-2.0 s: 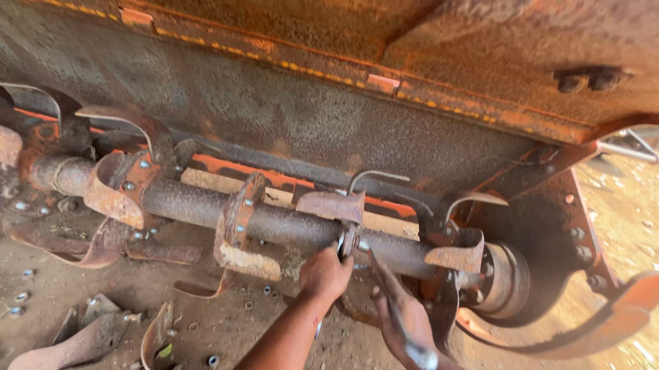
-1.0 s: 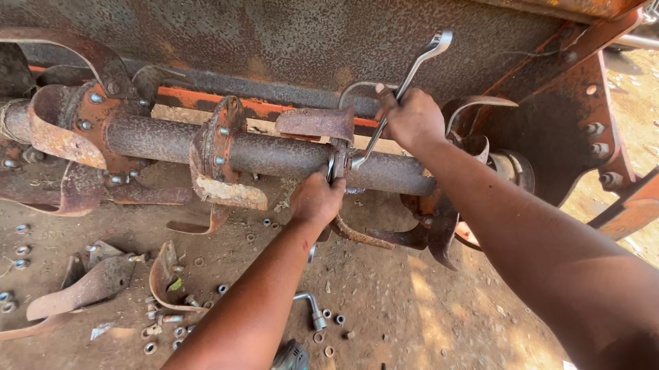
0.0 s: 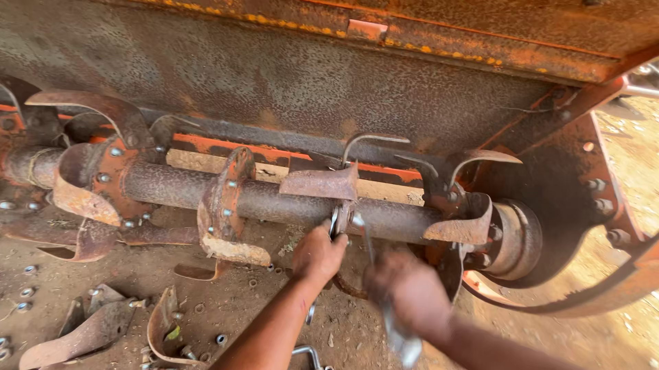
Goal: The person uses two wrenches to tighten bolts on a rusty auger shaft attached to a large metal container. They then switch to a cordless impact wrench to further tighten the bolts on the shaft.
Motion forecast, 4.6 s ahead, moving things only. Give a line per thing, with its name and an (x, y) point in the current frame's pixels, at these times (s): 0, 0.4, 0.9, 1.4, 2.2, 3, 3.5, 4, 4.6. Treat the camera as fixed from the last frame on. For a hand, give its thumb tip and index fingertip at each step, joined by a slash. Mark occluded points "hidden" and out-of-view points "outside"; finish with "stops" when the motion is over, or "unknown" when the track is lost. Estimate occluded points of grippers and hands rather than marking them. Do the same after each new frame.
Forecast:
offset ring wrench: (379, 280) (373, 291) (402, 236) (404, 176) (390, 170) (401, 267) (399, 172) (395, 171) (385, 298)
right hand: (367, 284)/(366, 279) (356, 278)/(369, 252) (376, 225)/(381, 215) (374, 185)/(376, 202) (376, 171)/(377, 196) (378, 252)/(392, 247) (379, 166)/(383, 195) (381, 165)/(381, 192) (369, 299)/(375, 288)

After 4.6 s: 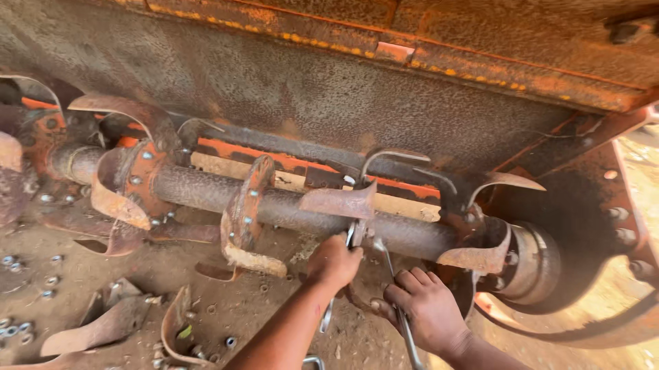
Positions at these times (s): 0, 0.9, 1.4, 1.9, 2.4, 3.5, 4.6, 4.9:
offset ring wrench: (399, 308) (414, 192) (393, 307) (434, 219) (415, 191) (398, 300) (420, 188) (414, 186)
silver spanner: (338, 275) (340, 285) (339, 289) (341, 279) (338, 282) stops
right hand: (383, 308)/(390, 298) (404, 174)/(403, 198) (379, 320)/(389, 310) (417, 220)/(425, 229) (405, 172)/(405, 198) (389, 296)/(390, 287) (399, 187)/(399, 212) (397, 181)/(396, 206)

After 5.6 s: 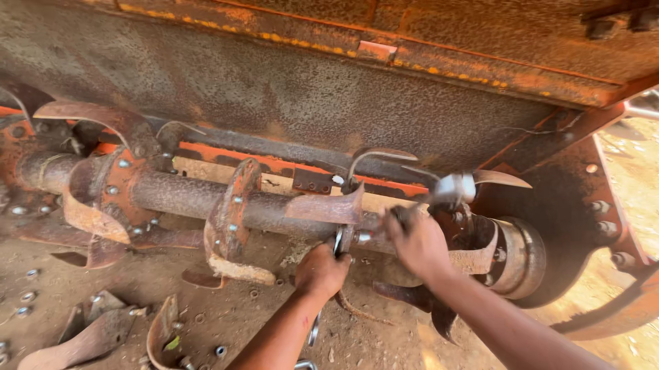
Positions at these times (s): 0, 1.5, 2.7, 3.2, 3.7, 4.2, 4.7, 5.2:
offset ring wrench: (408, 212) (404, 187) (408, 204) (422, 199) (400, 185) (394, 306) (431, 216) (400, 181)
left hand: (352, 256)/(343, 253) (352, 258)/(332, 246) (351, 258)/(335, 233) (351, 260)/(337, 243) (349, 259)/(336, 252) (346, 253)/(336, 257) (354, 259)/(338, 241) (350, 259)/(335, 243)
right hand: (388, 216)/(389, 224) (391, 175)/(391, 202) (388, 201)/(391, 221) (410, 191)/(404, 209) (390, 176)/(389, 201) (377, 296)/(385, 292) (409, 213)/(406, 226) (388, 164)/(390, 190)

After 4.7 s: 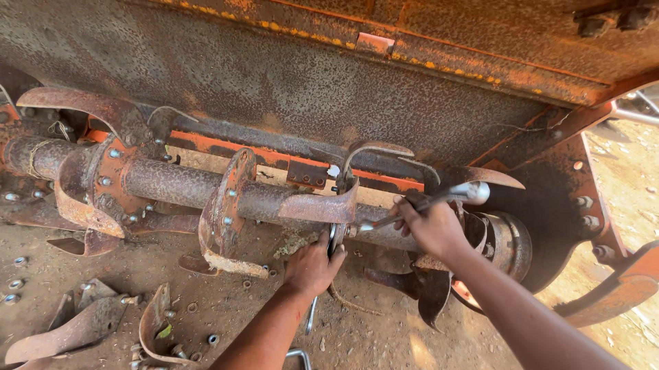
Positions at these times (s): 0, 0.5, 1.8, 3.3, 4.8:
offset ring wrench: (420, 208) (391, 175) (410, 190) (378, 302) (408, 177)
left hand: (345, 250)/(328, 233) (340, 250)/(326, 235) (341, 253)/(327, 237) (332, 222)/(331, 244) (342, 249)/(329, 227)
right hand: (399, 205)/(395, 218) (379, 158)/(380, 183) (395, 179)/(394, 201) (355, 271)/(366, 269) (380, 191)/(378, 205)

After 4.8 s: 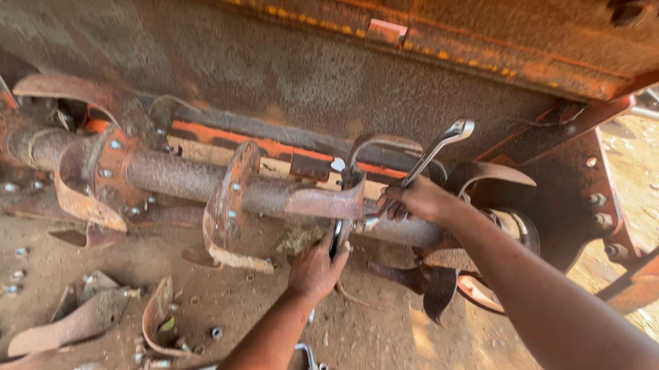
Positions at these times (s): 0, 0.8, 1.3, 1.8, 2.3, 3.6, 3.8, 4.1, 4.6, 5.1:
offset ring wrench: (414, 175) (391, 172) (401, 175) (389, 301) (425, 187) (397, 306) (419, 230) (390, 230) (369, 231) (367, 226)
left hand: (347, 245)/(334, 224) (344, 243)/(327, 215) (343, 243)/(338, 230) (345, 233)/(333, 252) (347, 231)/(337, 232) (358, 228)/(344, 244) (357, 233)/(343, 246) (351, 234)/(339, 232) (349, 230)/(334, 227) (348, 229)/(336, 228)
right hand: (386, 189)/(384, 203) (373, 176)/(373, 197) (378, 184)/(378, 205) (371, 288)/(379, 282) (401, 182)/(410, 201) (380, 292)/(387, 281) (405, 226)/(405, 227) (384, 208)/(380, 214) (363, 218)/(357, 235) (359, 219)/(357, 225)

